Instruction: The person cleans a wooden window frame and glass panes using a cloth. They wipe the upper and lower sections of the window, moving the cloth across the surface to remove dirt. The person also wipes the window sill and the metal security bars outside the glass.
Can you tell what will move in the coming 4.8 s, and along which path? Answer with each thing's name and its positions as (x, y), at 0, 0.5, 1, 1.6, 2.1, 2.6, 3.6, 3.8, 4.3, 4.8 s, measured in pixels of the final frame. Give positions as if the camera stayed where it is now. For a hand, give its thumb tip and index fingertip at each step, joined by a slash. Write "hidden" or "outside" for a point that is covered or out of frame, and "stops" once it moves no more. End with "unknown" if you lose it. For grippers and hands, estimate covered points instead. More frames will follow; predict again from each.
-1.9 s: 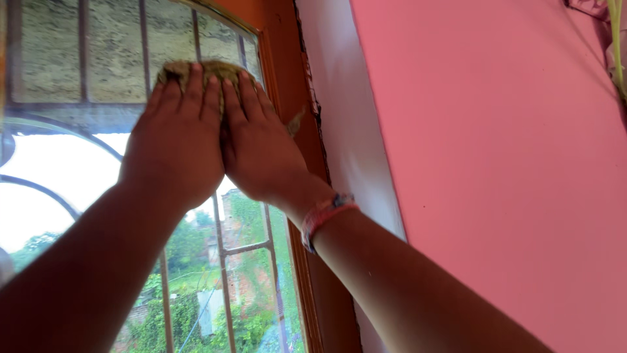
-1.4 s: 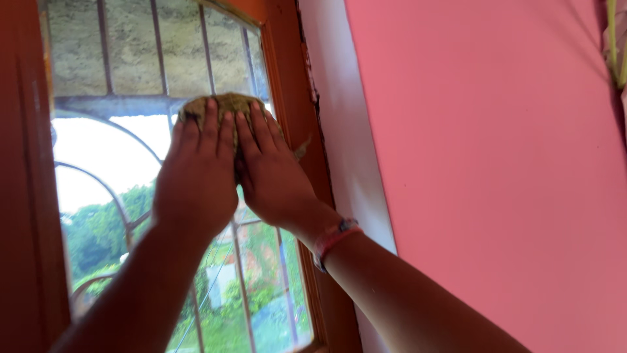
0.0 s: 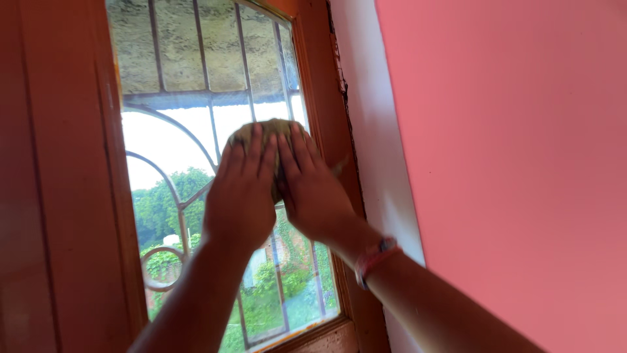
olive green striped cloth: (268, 142) (277, 135) (263, 94) (268, 215) (252, 143) (257, 135) outside outside (313, 330) (307, 182)
left hand: (267, 182)/(270, 137) (278, 177)/(278, 130) (274, 141)/(269, 92) (271, 261)/(269, 208) (260, 185)/(252, 137) (268, 182)/(261, 132) outside outside outside/(299, 345) (287, 208)/(290, 193)
right hand: (282, 182)/(281, 136) (285, 173)/(290, 130) (276, 138)/(280, 91) (280, 253)/(279, 206) (264, 183)/(264, 134) (271, 176)/(273, 131) outside outside outside/(324, 331) (320, 205)/(306, 180)

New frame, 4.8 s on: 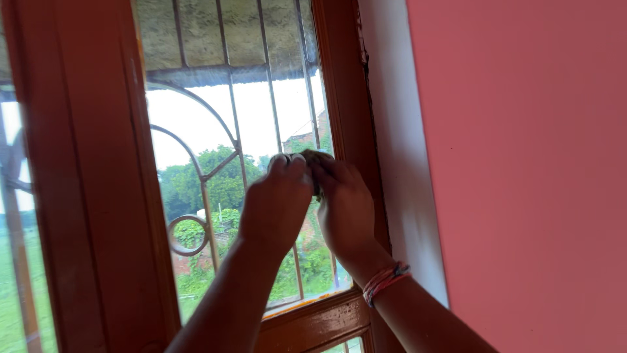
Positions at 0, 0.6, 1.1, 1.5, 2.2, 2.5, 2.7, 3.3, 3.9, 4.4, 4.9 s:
olive green striped cloth: (312, 167) (322, 252) (261, 328) outside (268, 301) (270, 321) outside outside outside outside outside
left hand: (294, 190)/(296, 176) (309, 291)/(311, 274) outside/(241, 344) outside (240, 331)/(246, 321) outside/(248, 337) outside outside outside outside outside
right hand: (323, 189)/(309, 166) (341, 276)/(329, 252) outside/(268, 324) outside (287, 320)/(273, 300) (294, 336)/(274, 320) outside outside outside outside outside

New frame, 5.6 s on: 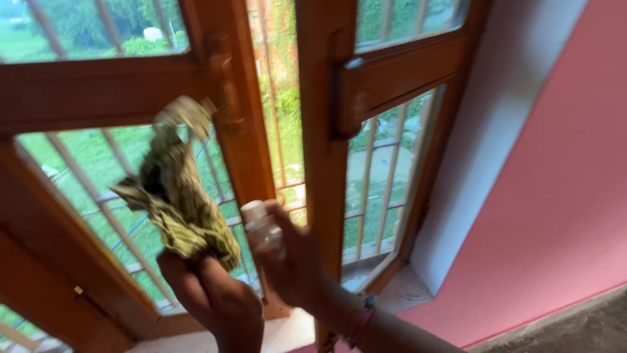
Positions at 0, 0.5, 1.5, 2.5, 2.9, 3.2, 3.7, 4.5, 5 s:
olive green striped cloth: (178, 191) (386, 28) (351, 24) (298, 51) (288, 65) (318, 118) (329, 148) (328, 163) (328, 165)
small clear spray bottle: (265, 232) (306, 287) (494, 157) (564, 144) (506, 190) (493, 201) (466, 234) (496, 225) (478, 231)
wooden window shutter with glass panes: (407, 74) (425, 61) (406, 75) (390, 70) (387, 68) (387, 60) (371, 58) (368, 66) (364, 60)
left hand: (198, 253)/(198, 239) (376, 84)/(321, 63) (343, 68)/(295, 46) (317, 108)/(255, 91) (317, 122)/(248, 98) (342, 164)/(293, 146) (321, 186)/(299, 184) (317, 192)/(290, 198) (323, 200)/(294, 194)
right hand: (253, 243)/(253, 222) (274, 267)/(254, 251) (466, 166)/(478, 114) (532, 139)/(562, 103) (484, 197)/(498, 160) (473, 209)/(484, 169) (459, 242)/(451, 217) (481, 229)/(490, 200) (467, 236)/(471, 212)

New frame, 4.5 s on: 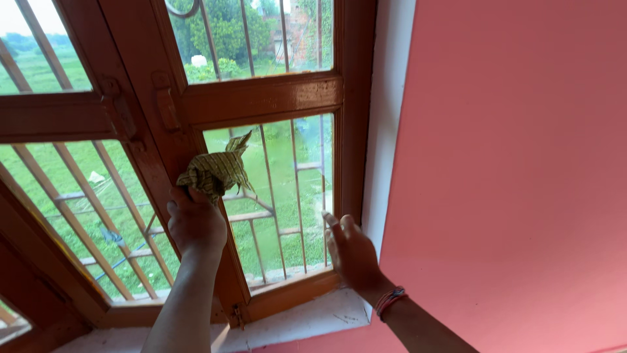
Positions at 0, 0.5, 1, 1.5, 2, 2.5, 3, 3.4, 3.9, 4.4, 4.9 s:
olive green striped cloth: (216, 171) (221, 172) (227, 173) (224, 175) (220, 178) (219, 182) (218, 199) (125, 233) (112, 297) (117, 285) (168, 223)
small clear spray bottle: (328, 230) (345, 240) (310, 273) (347, 235) (349, 199) (328, 213) (267, 239) (189, 299) (176, 298) (151, 308) (151, 308)
wooden window shutter with glass panes: (265, 100) (266, 95) (267, 96) (264, 96) (263, 98) (263, 100) (278, 99) (290, 97) stops
left hand: (198, 190)/(181, 193) (211, 199)/(189, 191) (207, 191)/(194, 193) (207, 193)/(189, 193) (201, 195)/(186, 196) (213, 204)/(191, 196) (211, 220)/(194, 209) (136, 257)/(116, 255) (126, 312)/(113, 313) (132, 294)/(130, 295) (172, 241)/(173, 232)
right hand: (328, 234)/(326, 210) (340, 244)/(344, 223) (310, 279)/(304, 260) (345, 242)/(347, 220) (347, 201)/(351, 178) (327, 216)/(326, 191) (266, 244)/(267, 212) (189, 302)/(191, 287) (176, 307)/(178, 290) (184, 268)/(182, 253) (221, 246)/(221, 220)

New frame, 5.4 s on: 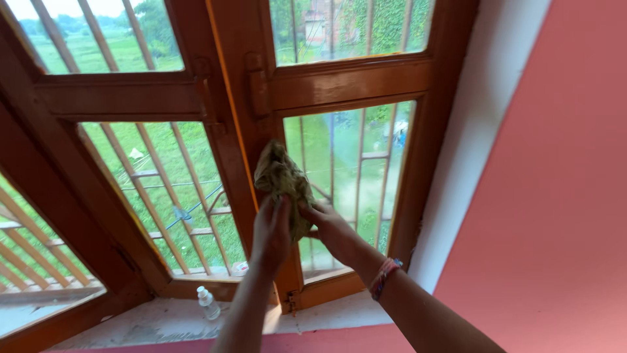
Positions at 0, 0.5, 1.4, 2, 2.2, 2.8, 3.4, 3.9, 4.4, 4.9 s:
olive green striped cloth: (284, 186) (359, 181) (378, 104) (373, 123) (394, 136) (360, 130) (342, 126) (316, 126) (312, 124) (315, 130)
left hand: (283, 198)/(291, 188) (285, 182)/(293, 191) (271, 143)/(272, 121) (271, 118)/(277, 92) (261, 118)/(258, 87) (265, 138)/(253, 111) stops
right hand: (303, 204)/(293, 202) (374, 184)/(378, 179) (354, 120)/(366, 89) (347, 147)/(365, 120) (361, 150)/(387, 126) (328, 149)/(349, 132) (310, 149)/(323, 124) (289, 155)/(296, 129) (285, 156)/(291, 129) (289, 161)/(292, 134)

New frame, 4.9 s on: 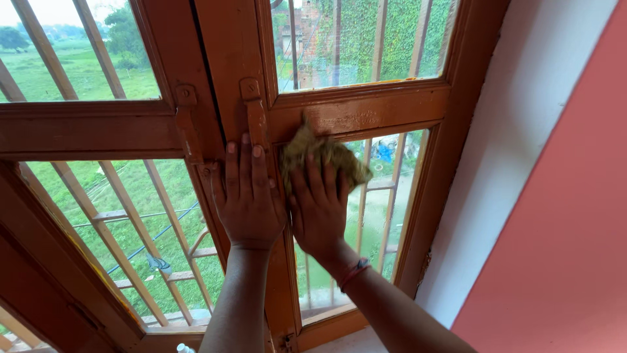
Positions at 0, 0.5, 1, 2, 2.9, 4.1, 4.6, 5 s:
olive green striped cloth: (323, 163) (326, 183) (321, 169) (359, 166) (362, 165) (323, 176) (333, 191) (333, 164)
left hand: (266, 177)/(256, 144) (266, 179)/(256, 148) (265, 173)/(253, 142) (263, 181)/(251, 152) (261, 186)/(246, 156) (280, 187)/(276, 156) (327, 217)/(319, 178) (328, 185)/(300, 158)
right hand: (294, 199)/(297, 168) (299, 215)/(300, 187) (294, 202)/(297, 174) (320, 185)/(335, 157) (315, 195)/(328, 167) (315, 219)/(304, 193) (366, 217)/(357, 197) (366, 176)/(353, 148)

